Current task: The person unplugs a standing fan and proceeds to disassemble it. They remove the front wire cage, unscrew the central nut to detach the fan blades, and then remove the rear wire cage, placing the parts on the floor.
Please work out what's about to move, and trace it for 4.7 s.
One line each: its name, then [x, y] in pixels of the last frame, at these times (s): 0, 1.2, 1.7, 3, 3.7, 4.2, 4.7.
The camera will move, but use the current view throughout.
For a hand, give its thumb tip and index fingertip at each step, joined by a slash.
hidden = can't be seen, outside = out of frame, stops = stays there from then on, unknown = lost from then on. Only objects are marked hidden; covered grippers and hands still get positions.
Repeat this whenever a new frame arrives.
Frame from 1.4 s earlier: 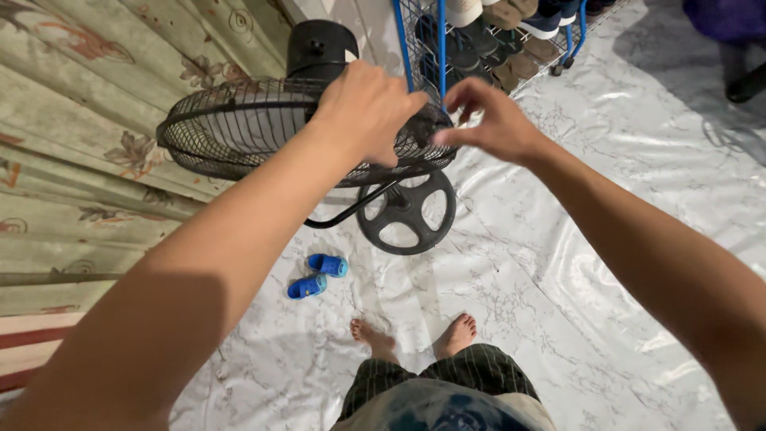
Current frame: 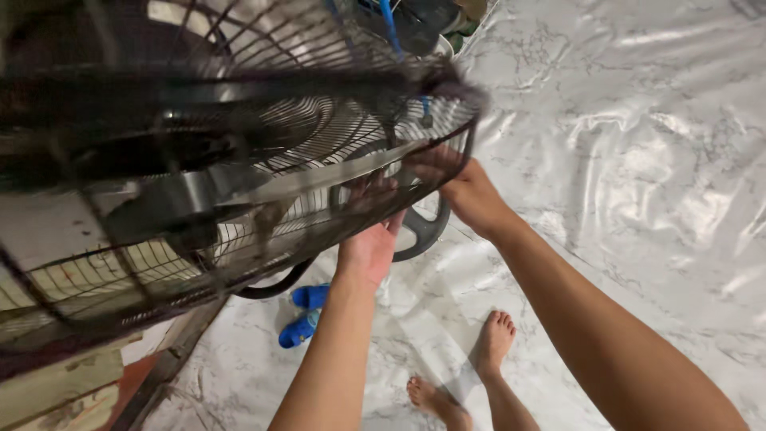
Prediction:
black standing fan: [203, 108] [202, 188] [228, 197] [254, 223] [287, 174] [282, 110] [310, 121]
front wire fan cage: [227, 245] [233, 291] [244, 286] [284, 313] [290, 260] [309, 160] [353, 200]
left hand: [363, 193]/[367, 176] [368, 181]/[379, 166] [365, 196]/[376, 180] [386, 182]/[371, 183] [320, 245]/[326, 233] [210, 255]/[247, 238] [182, 220]/[205, 199]
right hand: [418, 171]/[409, 150] [406, 163]/[382, 169] [406, 172]/[393, 183] [421, 170]/[415, 185] [446, 176]/[434, 194] [353, 231]/[347, 226] [338, 254]/[333, 243]

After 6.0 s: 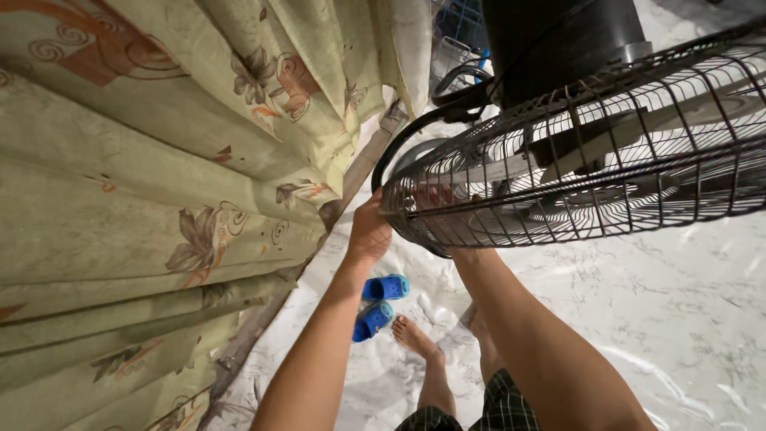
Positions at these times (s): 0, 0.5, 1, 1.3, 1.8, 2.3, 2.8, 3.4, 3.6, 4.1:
black standing fan: [574, 114] [582, 116] [579, 120] [585, 111] [596, 99] [587, 72] [580, 70] [595, 71] [617, 73] [628, 97]
front wire fan cage: [580, 204] [587, 207] [589, 220] [596, 201] [617, 178] [623, 145] [622, 139] [627, 159] [643, 167] [641, 185]
left hand: [404, 203]/[404, 186] [393, 204]/[403, 194] [404, 202]/[410, 191] [403, 206]/[405, 185] [407, 213]/[420, 202] [441, 190]/[449, 176] [449, 181]/[462, 174] [446, 193]/[450, 173] [441, 198]/[446, 176] [419, 203]/[422, 187]
right hand: [417, 198]/[418, 184] [412, 202]/[412, 184] [412, 201]/[414, 181] [408, 208]/[411, 184] [455, 179]/[432, 177] [489, 158]/[466, 160] [514, 147]/[490, 149] [487, 156]/[474, 155] [490, 163]/[473, 159] [463, 209]/[462, 192]

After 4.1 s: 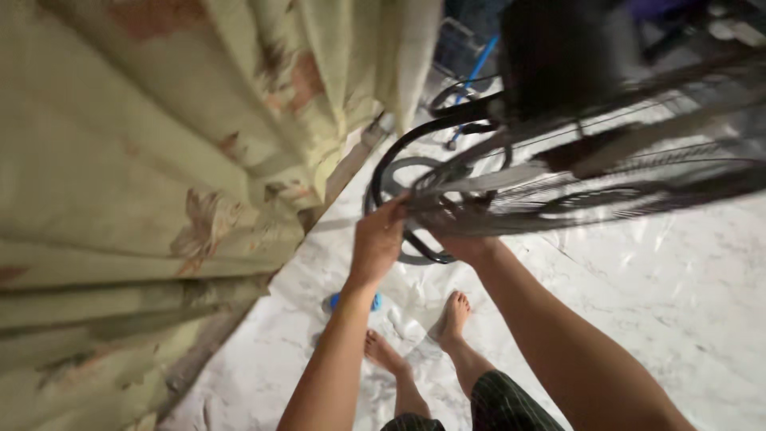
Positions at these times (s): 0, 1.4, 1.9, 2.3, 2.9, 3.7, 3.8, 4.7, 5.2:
black standing fan: [580, 126] [518, 108] [551, 96] [491, 101] [515, 131] [496, 134] [493, 134] [487, 134] [492, 139]
front wire fan cage: [592, 201] [539, 170] [569, 158] [518, 180] [544, 213] [532, 225] [529, 225] [521, 228] [521, 221]
left hand: [404, 206]/[406, 192] [349, 204]/[349, 184] [447, 204]/[354, 145] [414, 235]/[395, 195] [408, 226]/[396, 181] [378, 240]/[372, 208] [380, 238]/[373, 205] [374, 233]/[372, 206] [375, 233]/[376, 211]
right hand: [438, 219]/[438, 204] [708, 134]/[674, 113] [568, 182]/[552, 185] [466, 193]/[455, 185] [480, 185]/[469, 177] [492, 181]/[476, 175] [493, 181]/[477, 174] [501, 175]/[481, 172] [541, 213]/[522, 208]

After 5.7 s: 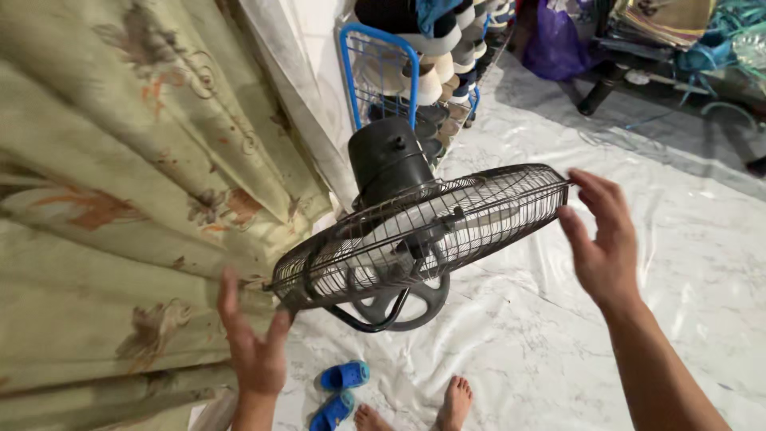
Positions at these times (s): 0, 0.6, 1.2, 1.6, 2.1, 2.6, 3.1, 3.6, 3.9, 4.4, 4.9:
black standing fan: [407, 210] [381, 205] [380, 194] [394, 192] [383, 197] [386, 200] [388, 193] [382, 194] [377, 197] [403, 200] [407, 206]
front wire fan cage: [429, 255] [409, 249] [424, 241] [440, 232] [417, 243] [420, 244] [421, 234] [414, 233] [415, 240] [436, 244] [441, 252]
left hand: [285, 311]/[232, 274] [412, 276]/[386, 181] [425, 266]/[401, 183] [309, 248]/[269, 213] [278, 265]/[286, 249] [282, 259]/[291, 248] [296, 278]/[278, 254] [291, 273]/[279, 257] [291, 274]/[255, 235] [393, 226]/[400, 189] [395, 218]/[397, 183]
right hand: [559, 207]/[568, 172] [431, 222]/[438, 197] [437, 215]/[476, 191] [461, 198]/[500, 179] [460, 193]/[492, 170] [464, 195]/[495, 175] [474, 186]/[513, 150] [437, 248]/[490, 186] [437, 250]/[483, 196] [438, 254]/[492, 212] [439, 259]/[496, 213]

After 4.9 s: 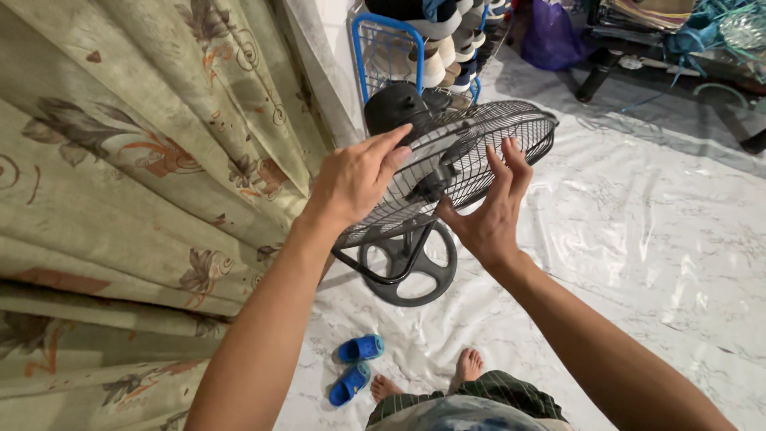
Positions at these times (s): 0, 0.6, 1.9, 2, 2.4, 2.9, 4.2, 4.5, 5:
front wire fan cage: [445, 192] [447, 188] [438, 209] [441, 216] [462, 237] [462, 229] [523, 265] [567, 267] [594, 236]
left hand: [406, 150]/[408, 126] [403, 158]/[406, 128] [348, 237]/[343, 249] [360, 246]/[351, 255] [422, 289]/[399, 294] [392, 274]/[377, 280] [337, 199]/[311, 163] [400, 258]/[388, 233] [548, 215]/[546, 202]
right hand: [444, 198]/[490, 149] [446, 197]/[491, 152] [558, 149]/[543, 135] [568, 151]/[548, 141] [574, 177]/[558, 169] [567, 162]/[543, 169] [542, 241]/[567, 241] [584, 246]/[604, 249] [644, 234]/[641, 222]

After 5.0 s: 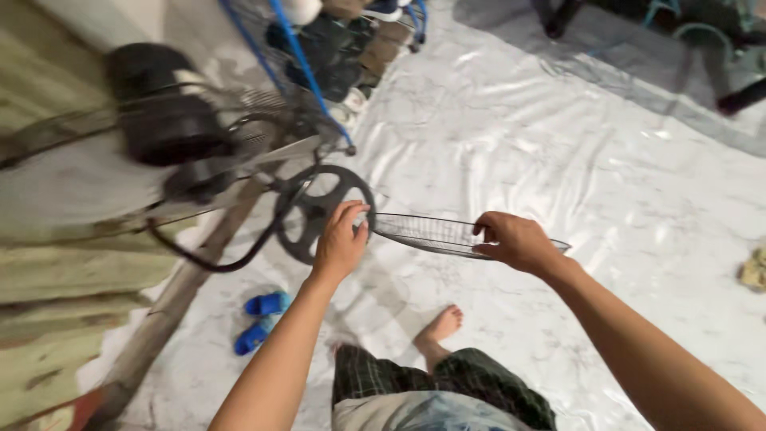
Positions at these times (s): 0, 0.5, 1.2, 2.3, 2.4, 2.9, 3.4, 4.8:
front wire fan cage: [455, 236] [495, 191] [488, 182] stops
black blade nut: [201, 194] [201, 194] [201, 194] [201, 194] [201, 194] [201, 194] [201, 194] [223, 223]
left hand: [366, 223]/[366, 207] [428, 165]/[424, 177] [452, 187]/[434, 181] [467, 202]/[453, 188] [467, 203]/[455, 188] [386, 214]/[371, 191] [260, 313]/[241, 295] [105, 242]/[115, 229]
right hand: [475, 250]/[480, 233] [534, 208]/[543, 201] [560, 225]/[566, 207] [539, 209]/[547, 186] [544, 210]/[553, 183] [460, 225]/[461, 189] [357, 268]/[347, 241] [229, 218]/[231, 231]

